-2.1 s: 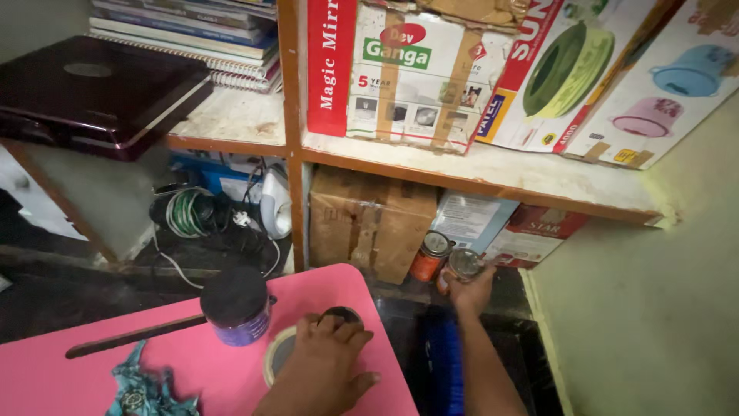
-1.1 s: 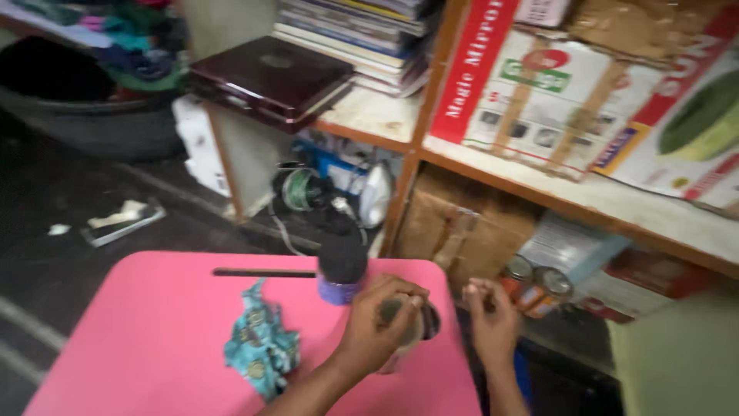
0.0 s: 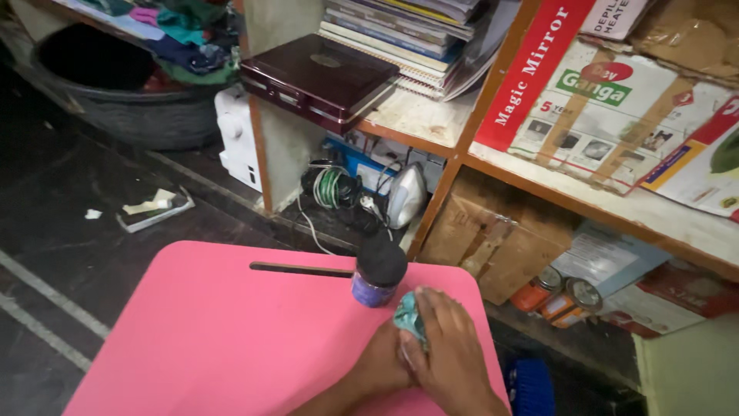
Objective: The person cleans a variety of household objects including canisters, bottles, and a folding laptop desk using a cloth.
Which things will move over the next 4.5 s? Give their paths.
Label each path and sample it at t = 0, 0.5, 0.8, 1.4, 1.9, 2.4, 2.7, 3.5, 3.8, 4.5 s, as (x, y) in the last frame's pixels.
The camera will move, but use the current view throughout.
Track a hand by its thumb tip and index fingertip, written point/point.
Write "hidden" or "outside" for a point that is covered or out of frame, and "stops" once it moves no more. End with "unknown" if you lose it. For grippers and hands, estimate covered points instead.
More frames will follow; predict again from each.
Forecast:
purple and white canister: (412, 349) (418, 345) (426, 324) (403, 344) (398, 334) (392, 356) (402, 343) (388, 342) (404, 341) (403, 354)
teal patterned cloth: (410, 315) (420, 313) (407, 336) (407, 319) (413, 331) (394, 325) (422, 332) (401, 337) (427, 331) (440, 357)
left hand: (433, 366)/(432, 323) (429, 380)/(427, 318) (428, 372)/(431, 322) (386, 319)/(410, 313) (376, 304)/(410, 302) (398, 335)/(414, 322) (384, 313)/(415, 316) (372, 309)/(406, 313) (378, 305)/(403, 302) (384, 327)/(411, 310)
right hand: (406, 333)/(420, 292) (428, 333)/(416, 305) (419, 360)/(408, 339) (417, 350)/(414, 314) (420, 357)/(414, 328) (393, 354)/(382, 329) (414, 343)/(430, 309) (405, 357)/(399, 311) (419, 348)/(428, 310) (439, 367)/(423, 345)

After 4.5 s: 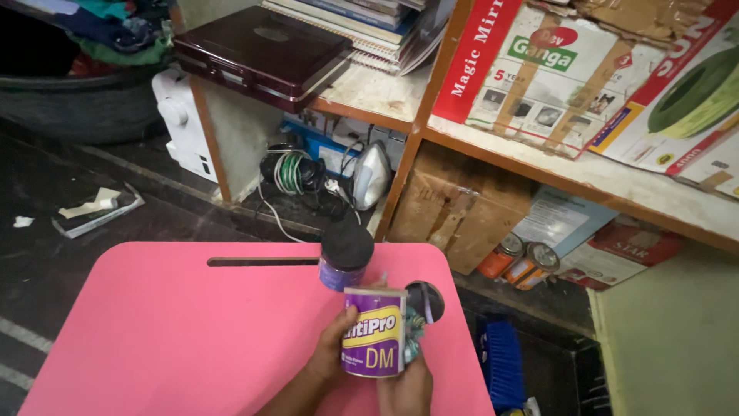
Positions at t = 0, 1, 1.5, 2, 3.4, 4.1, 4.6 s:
purple and white canister: (374, 332) (413, 313) (549, 265) (523, 234) (512, 229) stops
blue-labelled jar with black lid: (345, 257) (345, 257) (345, 257) (345, 257) (331, 273) (326, 271) (337, 255)
teal patterned cloth: (413, 329) (419, 315) (422, 309) (422, 308) (316, 247) (321, 243) (397, 258)
left hand: (353, 307)/(380, 287) (424, 353)/(386, 274) (423, 372)/(440, 345) (420, 366)/(437, 343) (352, 279)/(321, 249) (348, 285)/(323, 242) (351, 277)/(321, 237)
right hand: (413, 339)/(396, 319) (397, 359)/(441, 299) (520, 272)/(565, 273) (522, 248)/(543, 239) (373, 285)/(339, 269) (312, 254)/(298, 234) (425, 250)/(409, 240)

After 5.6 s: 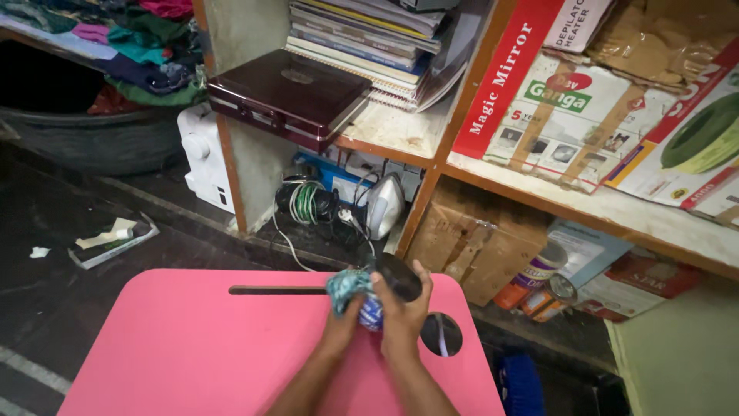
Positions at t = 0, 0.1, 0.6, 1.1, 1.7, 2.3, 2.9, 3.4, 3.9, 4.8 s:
blue-labelled jar with black lid: (387, 294) (382, 291) (379, 291) (386, 286) (341, 286) (327, 277) (348, 268) (520, 319) (589, 288) (583, 281)
teal patterned cloth: (348, 288) (344, 279) (334, 307) (346, 338) (327, 336) (357, 317) (386, 353) stops
left hand: (362, 292)/(352, 271) (345, 285)/(353, 275) (359, 290)/(367, 285) (375, 293)/(356, 264) (329, 280)/(345, 269) (309, 272)/(338, 270) (343, 286)/(318, 256) (490, 385)/(486, 311) (513, 399)/(499, 341) (482, 345)/(476, 325)
right hand: (374, 281)/(409, 261) (367, 285)/(412, 259) (359, 290)/(410, 255) (370, 284)/(416, 259) (376, 283)/(377, 274) (356, 300)/(355, 286) (349, 314)/(387, 267) (491, 330)/(536, 307) (588, 301)/(609, 303) (496, 361)/(503, 340)

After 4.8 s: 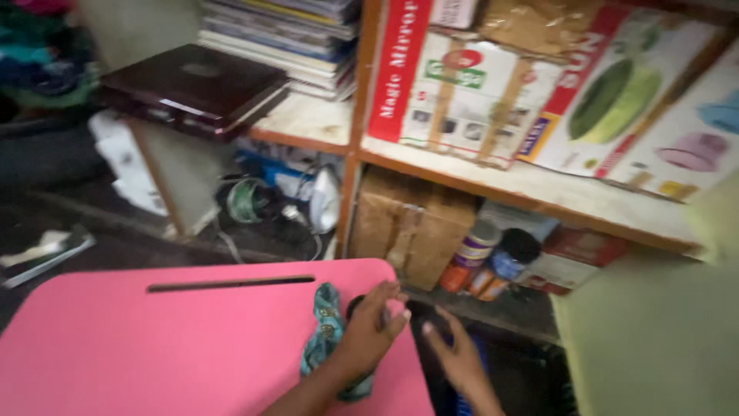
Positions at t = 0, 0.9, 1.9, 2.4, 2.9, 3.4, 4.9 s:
teal patterned cloth: (327, 337) (299, 339) (225, 283) (226, 292) (240, 276) (291, 240) (192, 237)
maroon case with handle: (194, 89) (194, 89) (194, 89) (210, 88) (200, 105) (136, 301) (135, 329)
pink folding laptop desk: (214, 347) (160, 381) outside stops
left hand: (403, 317)/(399, 299) (187, 304)/(158, 281) (187, 260)/(184, 232) (184, 113)/(187, 103) (182, 161)/(174, 127) (56, 389)/(69, 343) (47, 341)/(25, 306)
right hand: (429, 331)/(439, 311) (272, 379)/(271, 352) (195, 291)/(195, 280) (211, 293)/(212, 280) (235, 274)/(227, 267) (283, 244)/(285, 245) (129, 285)/(147, 242)

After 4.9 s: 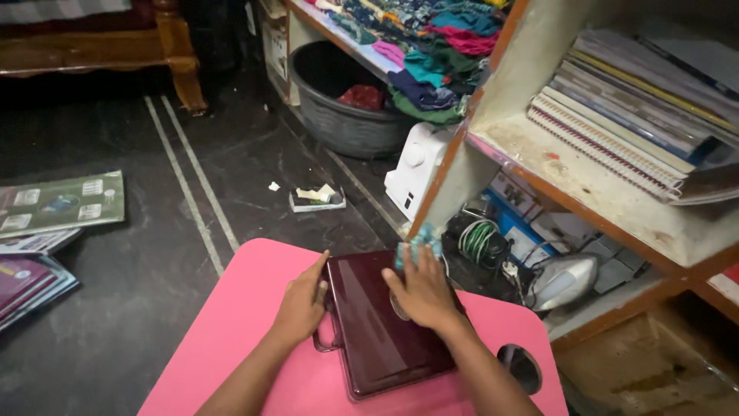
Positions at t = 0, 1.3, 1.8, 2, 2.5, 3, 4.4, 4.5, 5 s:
teal patterned cloth: (420, 247) (354, 328) (367, 319) (437, 305) (337, 342) (469, 327) (448, 350) (454, 315) (450, 347)
maroon case with handle: (390, 320) (404, 321) (414, 337) (398, 337) (410, 332) (400, 325) (396, 309) stops
left hand: (324, 284)/(325, 250) (331, 284)/(333, 268) (335, 290)/(337, 284) (345, 298)/(341, 278) (344, 298)/(341, 277) (337, 293)/(339, 269) (415, 361)/(406, 297) (414, 362)/(406, 298) (394, 327)/(391, 288)
right hand: (387, 273)/(408, 243) (342, 398)/(348, 341) (342, 313)/(350, 277) (417, 284)/(426, 257) outside/(323, 375) (469, 339)/(483, 304) (451, 357)/(456, 348) (455, 321)/(459, 314) (451, 364)/(458, 355)

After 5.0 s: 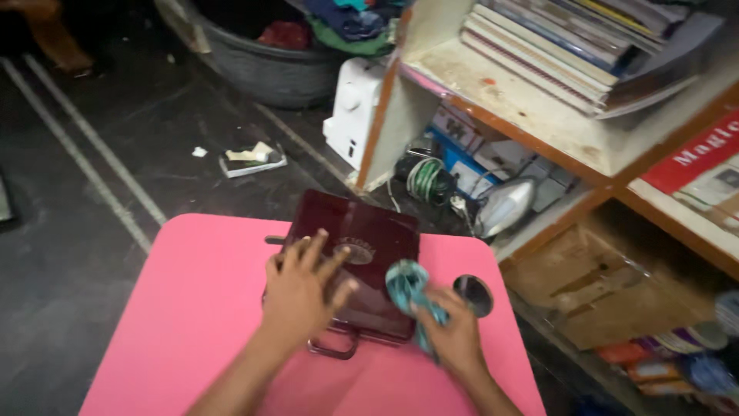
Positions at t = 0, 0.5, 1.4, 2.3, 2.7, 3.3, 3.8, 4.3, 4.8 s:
teal patterned cloth: (411, 294) (323, 294) (411, 323) (363, 342) (283, 290) (312, 277) (334, 234) (419, 308) (418, 293)
maroon case with handle: (346, 266) (349, 265) (356, 262) (352, 269) (359, 269) (358, 273) (355, 290) (358, 299) (341, 279)
left hand: (352, 286)/(344, 247) (267, 242)/(292, 226) (325, 212)/(315, 185) (269, 258)/(267, 272) (244, 250)/(267, 259) (287, 296)/(211, 228) (291, 297)/(233, 243) (283, 282)/(235, 239) (268, 280)/(290, 246)
right hand: (414, 310)/(420, 300) (329, 310)/(333, 294) (438, 341)/(429, 324) (374, 369)/(363, 350) (286, 323)/(270, 298) (241, 281)/(257, 286) (342, 192)/(352, 205) (431, 316)/(423, 303) (416, 282)/(420, 253)

